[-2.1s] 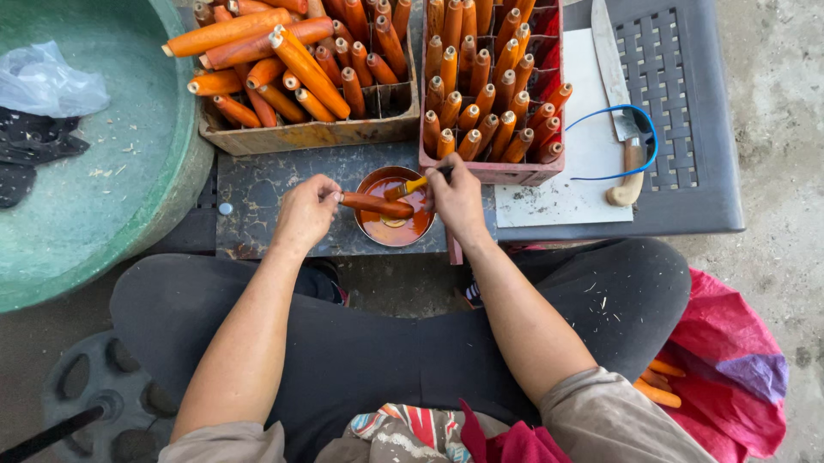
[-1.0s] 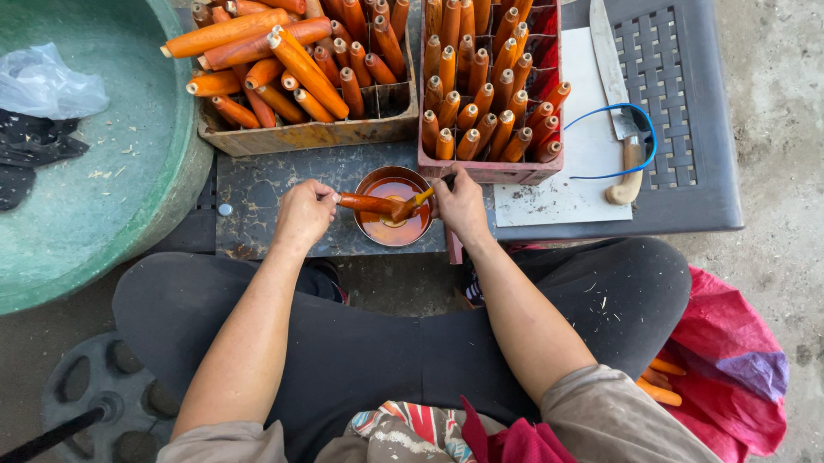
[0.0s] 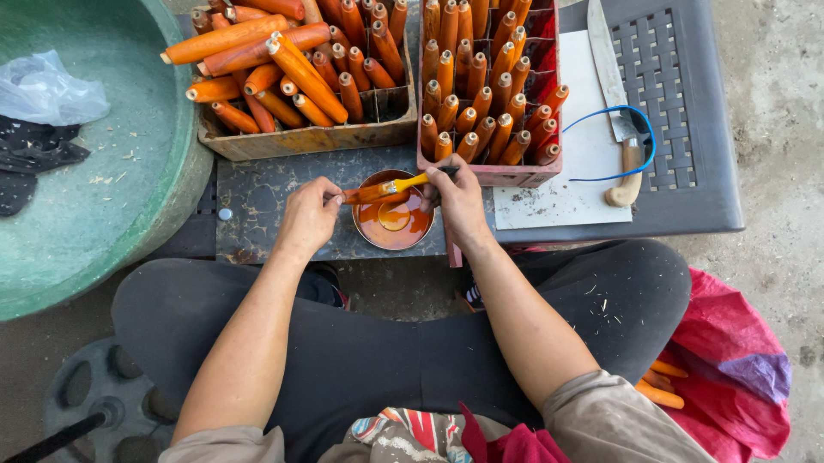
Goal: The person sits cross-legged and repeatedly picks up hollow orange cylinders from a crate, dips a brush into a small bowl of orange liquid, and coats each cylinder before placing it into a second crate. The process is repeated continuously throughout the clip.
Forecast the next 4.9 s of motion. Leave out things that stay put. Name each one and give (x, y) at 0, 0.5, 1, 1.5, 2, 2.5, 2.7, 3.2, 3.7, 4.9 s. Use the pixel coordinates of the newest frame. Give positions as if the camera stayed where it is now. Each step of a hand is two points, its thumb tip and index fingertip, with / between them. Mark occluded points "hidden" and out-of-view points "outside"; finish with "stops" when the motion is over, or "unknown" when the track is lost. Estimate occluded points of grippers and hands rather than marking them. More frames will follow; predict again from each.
yellow-handled paintbrush: (407, 184) (397, 185) (423, 194) (422, 194) (406, 181) (404, 188) (416, 192) (428, 198) hidden (442, 184)
orange wooden cylinder: (376, 195) (377, 197) (374, 197) (375, 200) (377, 201) (375, 201) (372, 202) (373, 202) (392, 115) (534, 83)
left hand: (340, 197)/(336, 194) (342, 195)/(333, 190) (339, 197)/(335, 191) (340, 198)/(340, 188) (339, 194)/(334, 194) (342, 195)/(336, 194) (339, 195)/(333, 194) (341, 197)/(337, 193) (390, 86)/(381, 72) (397, 18)/(383, 12)
right hand: (432, 168)/(436, 174) (424, 173)/(425, 178) (439, 179)/(445, 183) (427, 181)/(436, 180) (437, 165)/(438, 171) (427, 175)/(429, 178) (433, 178)/(436, 182) stops

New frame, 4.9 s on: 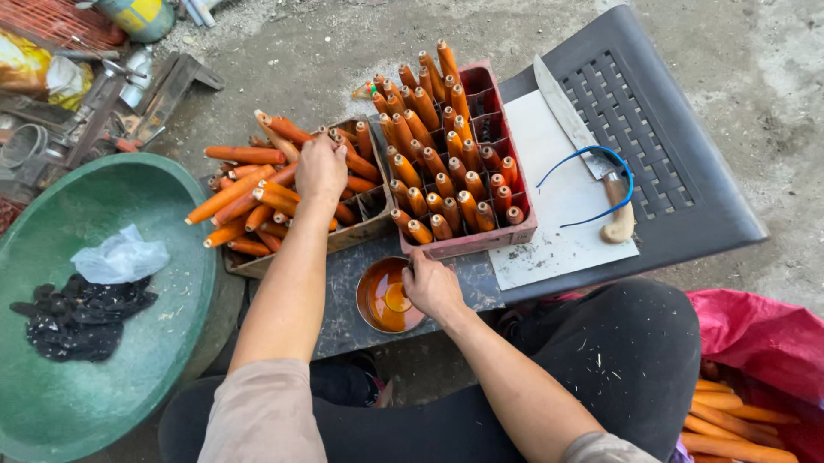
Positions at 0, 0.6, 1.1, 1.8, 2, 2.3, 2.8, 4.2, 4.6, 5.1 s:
yellow-handled paintbrush: (409, 268) (403, 275) (395, 279) (368, 268) (364, 272) (363, 276) (392, 273) (378, 278) (393, 280) (391, 280)
orange wooden cylinder: (359, 165) (330, 177) (351, 288) (367, 283) (368, 285) (366, 283) (362, 284) (372, 292) (364, 293) (365, 286)
left hand: (343, 143)/(331, 141) (271, 170)/(264, 174) (305, 289)/(300, 292) (315, 289)/(314, 287) (315, 289)/(311, 288) (316, 289)/(311, 291) (317, 290)/(312, 290) (320, 294)/(318, 294) (316, 296)/(314, 295) (317, 295)/(314, 288)
right hand: (403, 269)/(412, 257) (405, 262)/(413, 262) (396, 270)/(404, 264) (392, 251)/(395, 254) (385, 255)/(389, 261) (381, 261)/(384, 265) (403, 258)/(408, 262) (393, 263)/(395, 265) (406, 260)/(409, 263) (393, 264)/(401, 259)

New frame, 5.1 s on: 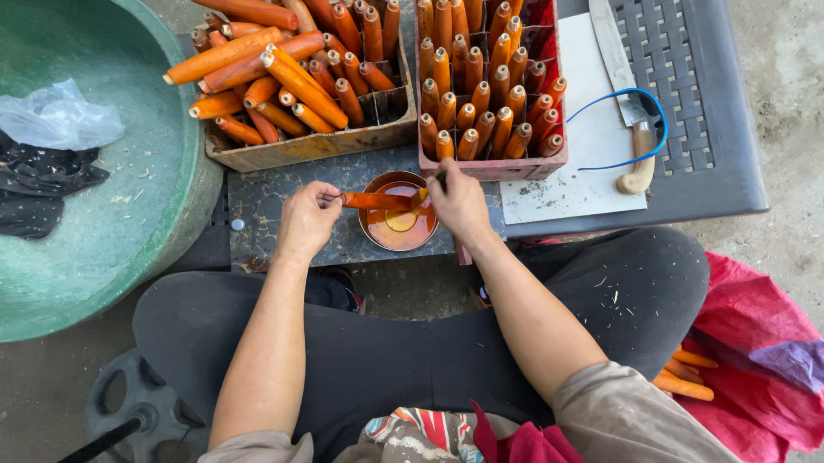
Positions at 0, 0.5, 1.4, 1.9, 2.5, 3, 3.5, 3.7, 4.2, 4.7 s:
yellow-handled paintbrush: (424, 193) (406, 178) (427, 190) (409, 180) (406, 188) (431, 195) (403, 180) (399, 181) (422, 193) hidden
orange wooden cylinder: (377, 201) (383, 198) (380, 201) (382, 205) (382, 205) (382, 204) (382, 204) (382, 205) (375, 203) (412, 98)
left hand: (339, 200)/(335, 192) (343, 198)/(338, 191) (340, 200)/(338, 196) (342, 200)/(336, 195) (344, 199)/(338, 196) (344, 201)/(338, 197) (344, 198)/(339, 195) (345, 199)/(340, 196) (342, 197)/(336, 191) (372, 72)/(363, 57)

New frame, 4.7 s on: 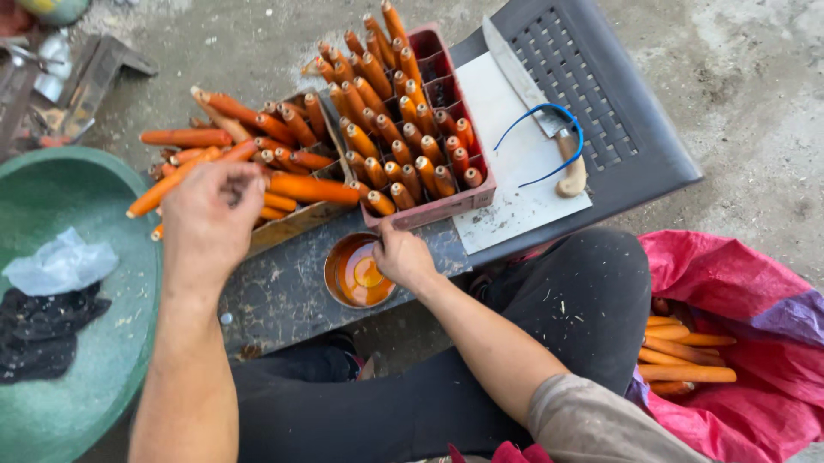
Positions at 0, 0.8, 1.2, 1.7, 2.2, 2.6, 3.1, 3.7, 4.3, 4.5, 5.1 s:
yellow-handled paintbrush: hidden hidden hidden (368, 256) (367, 256) (369, 245) (356, 262) (340, 253) (351, 255) (363, 252) (362, 258)
orange wooden cylinder: (313, 189) (455, 90) (456, 99) (458, 110) stops
orange wooden cylinder: (313, 161) (313, 161) (313, 161) (313, 161) (310, 157) (275, 216) (324, 271) (342, 269) (340, 270) (335, 270) (342, 272)
left hand: (260, 184)/(251, 175) (442, 56)/(438, 51) (461, 100)/(461, 98) (295, 144)/(287, 136) (281, 138)/(283, 130) (220, 231)/(214, 232) (281, 282)/(277, 282) (295, 281)/(295, 282) stops
right hand: (377, 244)/(384, 232) (376, 238)/(382, 230) (373, 238)/(381, 226) (370, 241)/(379, 235) (370, 240)/(377, 239) (371, 235)/(377, 237) (353, 258)/(362, 251) (361, 231)/(364, 234) (367, 235)/(372, 237) (375, 233)/(380, 237) (360, 247)/(366, 239)

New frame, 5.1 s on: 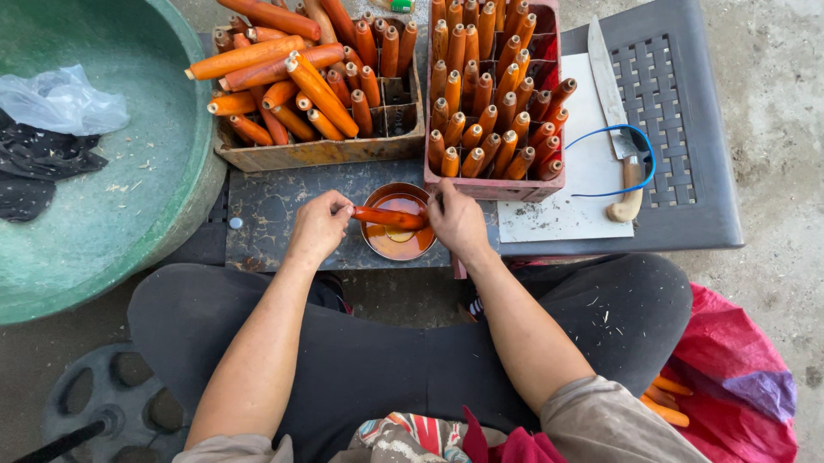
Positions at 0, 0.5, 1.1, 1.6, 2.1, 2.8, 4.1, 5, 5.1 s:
yellow-handled paintbrush: (429, 210) (414, 195) (413, 204) (430, 215) (417, 196) (419, 208) (414, 189) (432, 218) (432, 216)
right hand: (432, 198)/(439, 193) (444, 181)/(446, 185) (438, 189)/(441, 193) (434, 201)/(443, 195) (446, 179)/(447, 186) (438, 191)/(442, 196) (447, 178)/(448, 185) (439, 203)/(448, 192) (437, 199)/(445, 193)

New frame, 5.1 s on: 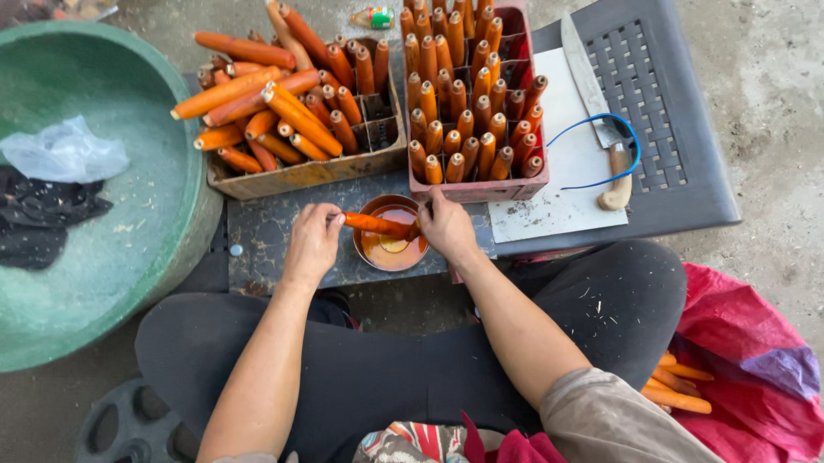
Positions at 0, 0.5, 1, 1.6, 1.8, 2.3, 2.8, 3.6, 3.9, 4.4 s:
yellow-handled paintbrush: (418, 224) (424, 217) hidden hidden hidden (413, 222) (417, 209) (414, 201) (405, 198) (395, 203)
orange wooden cylinder: (377, 225) (391, 133) (533, 50) (517, 73) stops
orange wooden cylinder: (305, 123) (305, 123) (305, 123) (305, 123) (305, 123) (320, 126) (308, 143) (359, 224) (374, 225) (382, 222)
left hand: (340, 219)/(336, 213) (361, 114)/(351, 105) (540, 19)/(529, 16) (520, 51)/(526, 38) (428, 38)/(427, 25) (314, 92)/(297, 83) (274, 141)/(259, 135) (328, 211)/(329, 206) (337, 215)/(335, 207) (343, 220)/(340, 217)
right hand: (421, 207)/(429, 200) (426, 208)/(432, 197) (432, 208)/(437, 200) (422, 209)/(426, 191) (420, 208)/(425, 196) (413, 212)/(423, 200) (427, 198)/(432, 199) (429, 187)/(434, 193) (433, 182)/(435, 188) (420, 187)/(423, 193)

